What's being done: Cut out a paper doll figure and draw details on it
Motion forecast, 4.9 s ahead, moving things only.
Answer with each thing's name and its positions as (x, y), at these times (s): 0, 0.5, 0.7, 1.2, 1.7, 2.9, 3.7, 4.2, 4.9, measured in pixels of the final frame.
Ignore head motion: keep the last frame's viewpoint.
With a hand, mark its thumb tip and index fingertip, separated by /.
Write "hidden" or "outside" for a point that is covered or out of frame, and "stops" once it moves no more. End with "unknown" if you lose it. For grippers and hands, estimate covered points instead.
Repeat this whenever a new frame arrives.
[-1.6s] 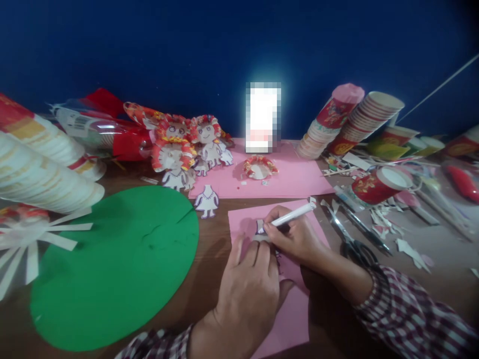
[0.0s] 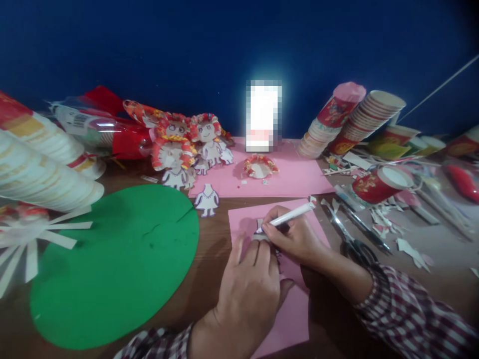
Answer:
white marker pen with purple tip: (290, 214) (294, 212) (290, 214) (299, 205) (325, 204) (337, 234) (305, 236) (302, 237) (301, 238)
white paper doll cutout with purple outline: (261, 234) (262, 233) (260, 234) (264, 236) (270, 248) (274, 254) (271, 256) stops
left hand: (291, 275)/(275, 243) (290, 276)/(275, 245) (290, 275)/(275, 244) (289, 276)/(275, 247) (250, 218)/(252, 217) (269, 231)/(265, 225) stops
right hand: (265, 226)/(266, 229) (266, 223)/(269, 226) (264, 225)/(267, 228) (275, 209)/(279, 215) (296, 202)/(293, 205) (298, 236)/(299, 236) (275, 240)/(278, 242) stops

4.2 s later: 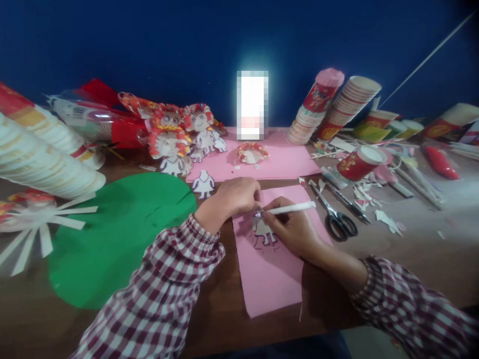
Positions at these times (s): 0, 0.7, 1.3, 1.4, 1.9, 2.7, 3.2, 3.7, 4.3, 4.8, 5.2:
white marker pen with purple tip: (288, 208) (287, 209) (287, 210) (287, 210) (286, 212) (286, 213) (285, 214) (286, 214) (300, 213) (310, 199) (301, 211)
left hand: (259, 207)/(258, 203) (260, 208)/(258, 203) (258, 208)/(258, 204) (258, 208)/(258, 204) (260, 208)/(258, 205) (260, 208)/(258, 205) (261, 208)/(258, 205) (261, 208)/(258, 204) (262, 208)/(258, 203) (265, 215)/(257, 205) (260, 220)/(257, 202)
right hand: (263, 212)/(266, 215) (263, 213)/(266, 218) (262, 216)/(265, 220) (262, 216)/(265, 220) (261, 219)/(264, 222) (261, 222)/(263, 225) (261, 223)/(263, 225) (261, 224)/(264, 225) (271, 220)/(273, 217) (285, 203)/(287, 208) (272, 222)/(276, 222)

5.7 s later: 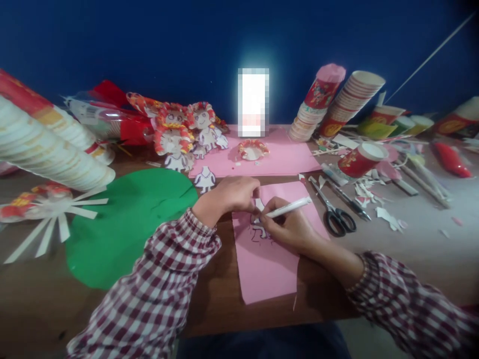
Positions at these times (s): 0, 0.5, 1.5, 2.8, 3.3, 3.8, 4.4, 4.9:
white marker pen with purple tip: (286, 208) (284, 209) (285, 209) (297, 201) (313, 188) (307, 193) (310, 195) (298, 202)
left hand: (256, 213)/(257, 197) (256, 212)/(256, 197) (257, 212)/(256, 197) (258, 213)/(256, 197) (253, 196)/(249, 200) (296, 275)/(295, 277) (254, 202)/(261, 202) (255, 206)/(260, 202)
right hand: (261, 218)/(265, 219) (260, 219)/(263, 219) (260, 218)/(264, 220) (269, 213)/(273, 214) (294, 188)/(295, 193) (281, 196)/(283, 201) (281, 198)/(283, 201) (272, 211)/(276, 213)

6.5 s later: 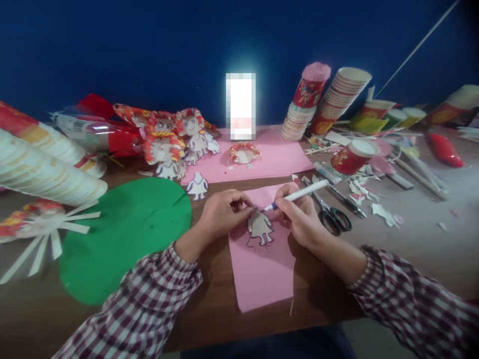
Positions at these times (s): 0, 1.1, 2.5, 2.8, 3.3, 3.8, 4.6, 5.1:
white marker pen with purple tip: (299, 193) (284, 209) (282, 212) (281, 212) (281, 213) (282, 212) stops
right hand: (276, 198)/(279, 202) (260, 217)/(266, 221) (258, 221)/(264, 224) (258, 223)/(264, 225) (258, 225)/(263, 226) (260, 225)/(264, 226) (259, 218)/(264, 221) (258, 219)/(263, 222)

